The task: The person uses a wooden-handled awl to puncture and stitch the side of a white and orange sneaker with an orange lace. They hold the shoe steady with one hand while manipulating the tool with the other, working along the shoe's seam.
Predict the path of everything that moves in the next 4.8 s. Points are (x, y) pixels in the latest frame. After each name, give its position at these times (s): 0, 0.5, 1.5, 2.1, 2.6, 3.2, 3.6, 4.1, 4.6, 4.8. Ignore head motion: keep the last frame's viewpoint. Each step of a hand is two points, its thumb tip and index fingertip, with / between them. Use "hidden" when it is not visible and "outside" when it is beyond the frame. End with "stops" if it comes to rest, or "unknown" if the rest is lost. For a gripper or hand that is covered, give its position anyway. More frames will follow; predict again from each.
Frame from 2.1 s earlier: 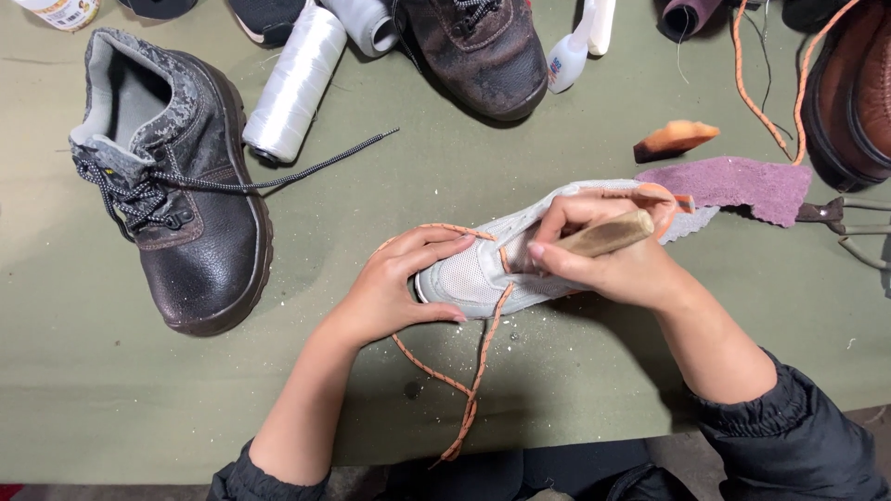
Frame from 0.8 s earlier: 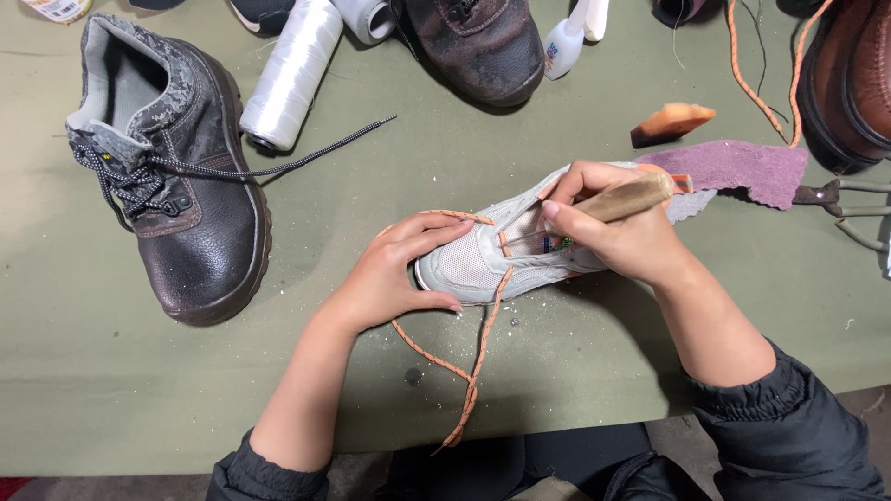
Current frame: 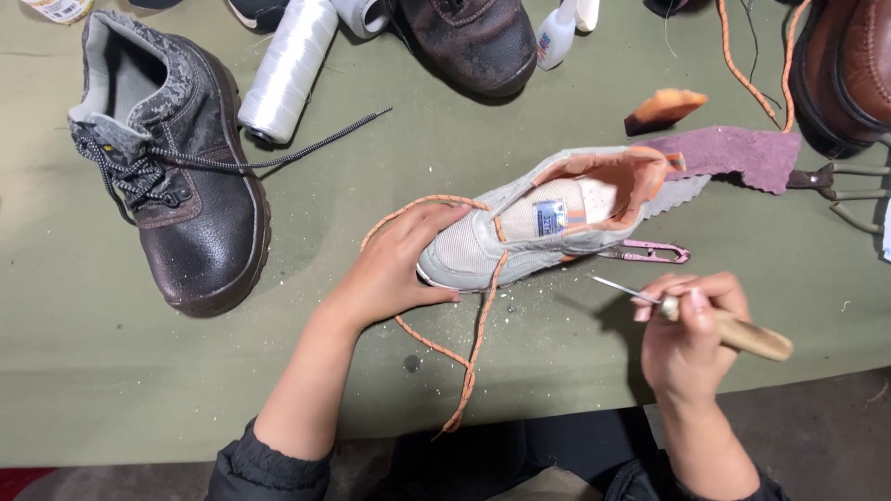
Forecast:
white and orange sneaker: (540, 223) (539, 220) (534, 183) (542, 196) (579, 228) (537, 183) (518, 203) (544, 217) (479, 191) (494, 220)
wooden-handled awl: (707, 323) (601, 287) (678, 308) (695, 306) (694, 323) (659, 309) (682, 280) (659, 296) (689, 268) (637, 286)
left hand: (457, 303)/(467, 210) (455, 298)/(471, 211) (459, 281)/(456, 198) (462, 294)/(461, 204) (556, 309)/(553, 240) (525, 182)/(521, 197) (500, 183)/(506, 176) (530, 208)/(519, 185) (476, 248)/(478, 247) (513, 259)/(513, 269)
right hand: (685, 293)/(675, 299) (538, 277)/(542, 280) (651, 277)/(652, 273) (674, 277)/(669, 270) (674, 287)/(658, 297) (623, 271)/(629, 270) (649, 246)/(656, 241) (630, 249)/(628, 259) (666, 228)/(658, 210) (617, 262)/(616, 257)

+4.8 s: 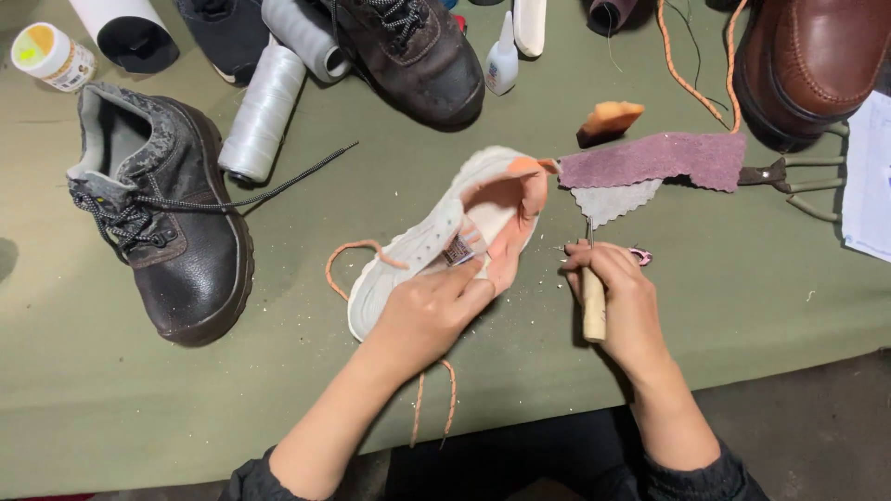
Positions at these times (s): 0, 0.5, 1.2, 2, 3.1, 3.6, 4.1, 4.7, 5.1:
white and orange sneaker: (448, 239) (473, 233) (453, 219) (453, 216) (428, 221) stops
wooden-handled awl: (593, 292) (637, 308) (581, 304) (587, 272) (512, 220) (510, 224) (507, 231) (497, 241) (515, 218)
left hand: (468, 275)/(470, 284) (462, 234)/(448, 227) (422, 205)/(426, 201) (453, 245)/(436, 191) (394, 199)/(421, 196) (394, 197)/(420, 192) (395, 198)/(420, 193) (389, 197)/(420, 194) (388, 193)/(418, 190)
right hand: (573, 270)/(570, 266) (600, 273)/(583, 259) (540, 265)/(546, 268) (535, 234)/(539, 242) (456, 183)/(465, 195) (454, 189)/(461, 197) (450, 201)/(457, 205) (444, 211)/(450, 216) (460, 182)/(466, 189)

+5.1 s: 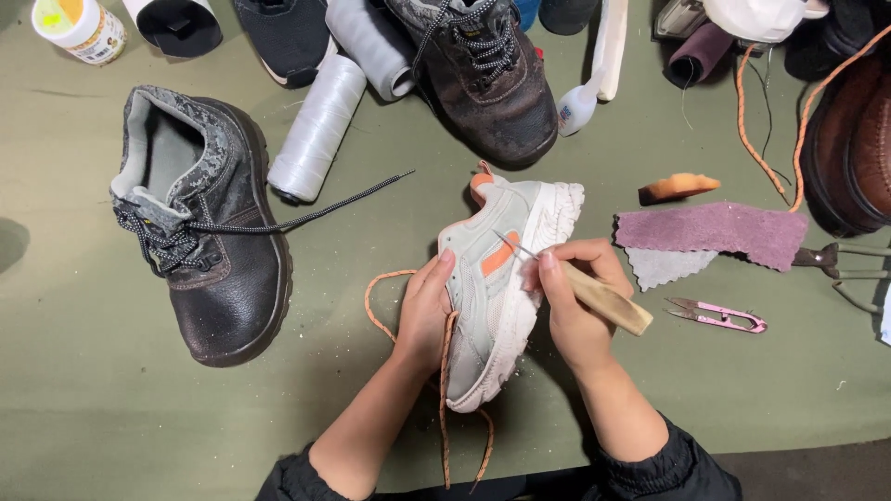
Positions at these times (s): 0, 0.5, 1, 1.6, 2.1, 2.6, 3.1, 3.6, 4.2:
wooden-handled awl: (586, 289) (579, 289) (576, 290) (638, 323) (603, 360) (575, 359) stops
large metal scissors: (834, 259) (834, 259) (834, 259) (834, 259) (834, 259) (810, 255) (819, 289) (613, 309) (281, 341)
left hand: (455, 243)/(481, 238) (461, 245)/(482, 239) (460, 247)/(482, 238) (450, 248)/(467, 236) (448, 250)/(463, 233) (446, 263)/(461, 239) (432, 288)/(414, 247) (528, 446)/(525, 387) (192, 443)/(248, 382)
right hand: (542, 253)/(544, 258) (536, 252)/(538, 257) (530, 259)/(533, 264) (615, 276)/(624, 278) (629, 345)/(609, 328) (831, 298)/(841, 295) (838, 310)/(852, 303) unknown

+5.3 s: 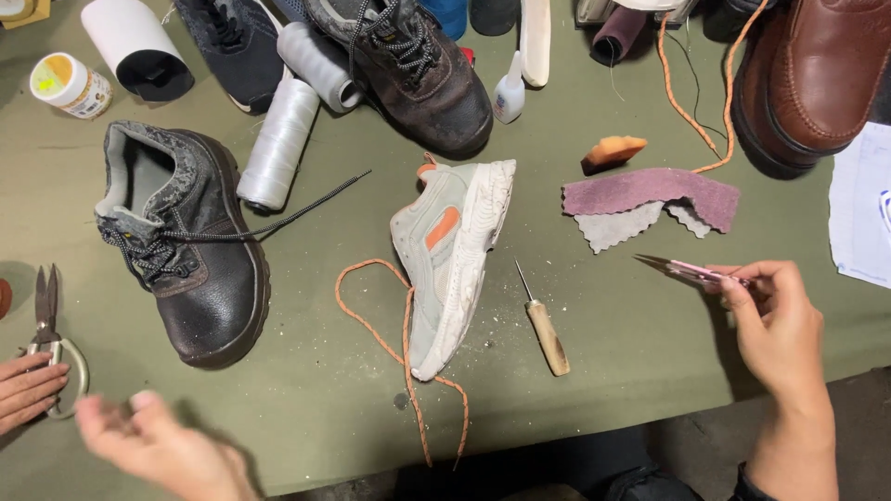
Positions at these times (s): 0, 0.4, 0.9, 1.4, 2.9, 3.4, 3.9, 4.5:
white and orange sneaker: (448, 255) (449, 255) (469, 258) (480, 269) (472, 256) stops
wooden-handled awl: (544, 328) (544, 328) (527, 320) (627, 298) (571, 307) (564, 304) (573, 289) (577, 251)
pink thread snips: (692, 273) (744, 235) (716, 230) stops
left hand: (144, 407)/(95, 403) (409, 257)/(389, 230) (438, 229)/(443, 217) (448, 249)/(450, 236) (465, 252)/(473, 254) stops
right hand: (727, 281)/(740, 283) (760, 248)/(774, 253) (525, 342)/(534, 297) (665, 365)/(625, 274) (524, 279)/(524, 287) (518, 280)/(517, 287) (511, 264)/(512, 280) (523, 237)/(524, 256)

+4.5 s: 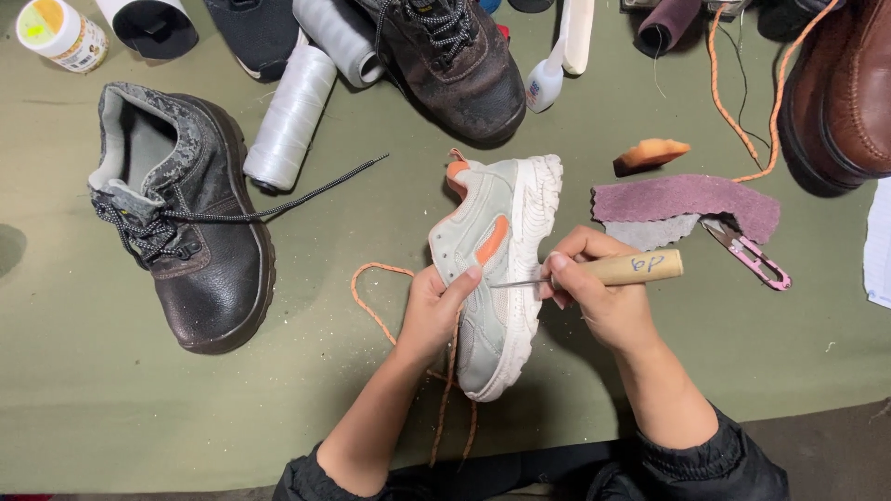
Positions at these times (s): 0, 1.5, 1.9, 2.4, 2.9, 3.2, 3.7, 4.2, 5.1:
wooden-handled awl: (607, 271) (597, 260) (595, 259) (595, 257) (598, 265) (607, 265) (603, 277) (599, 319) (520, 308)
left hand: (483, 260)/(493, 269) (480, 259)/(488, 272) (481, 257)/(490, 268) (482, 256)/(490, 265) (482, 257)/(492, 265) (482, 257)/(493, 263) (482, 258)/(491, 266) (482, 259)/(492, 267) (489, 281)/(497, 260)
right hand: (550, 252)/(548, 270) (547, 246)/(546, 262) (548, 244)/(547, 261) (550, 242)/(548, 258) (550, 247)/(551, 263) (558, 252)/(555, 271) (556, 257)/(553, 272) (552, 295)/(548, 301) (499, 277)/(506, 280)

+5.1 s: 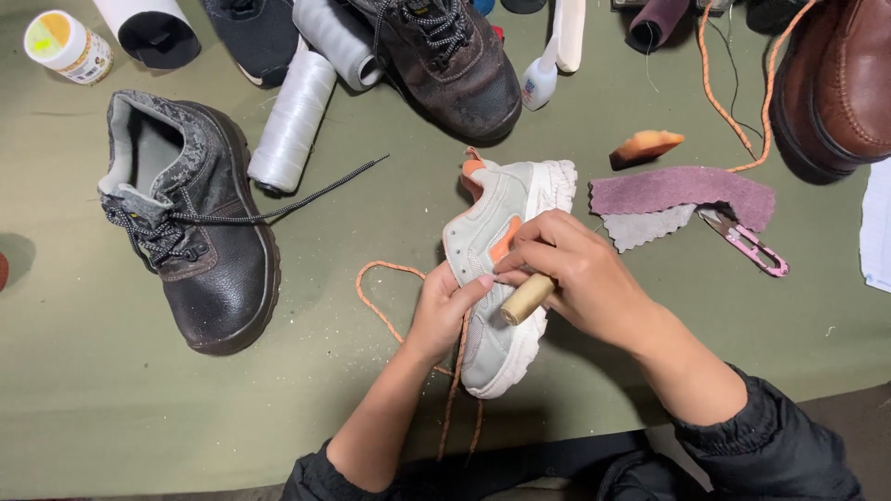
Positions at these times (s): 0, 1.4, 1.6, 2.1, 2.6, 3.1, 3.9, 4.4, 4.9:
wooden-handled awl: (523, 298) (596, 346) (589, 348) (597, 345) (599, 339) (593, 335) (592, 328) (585, 335) (597, 321)
left hand: (492, 274)/(500, 254) (492, 265)/(498, 243) (491, 266)/(498, 244) (488, 265)/(497, 245) (491, 266)/(494, 244) stops
right hand: (502, 267)/(509, 270) (544, 308)/(533, 329) (541, 309)/(533, 332) (551, 300)/(539, 323) (553, 295)/(539, 318) (539, 298)/(533, 324) (541, 289)/(534, 317) (535, 296)/(531, 324) (543, 285)/(536, 315)

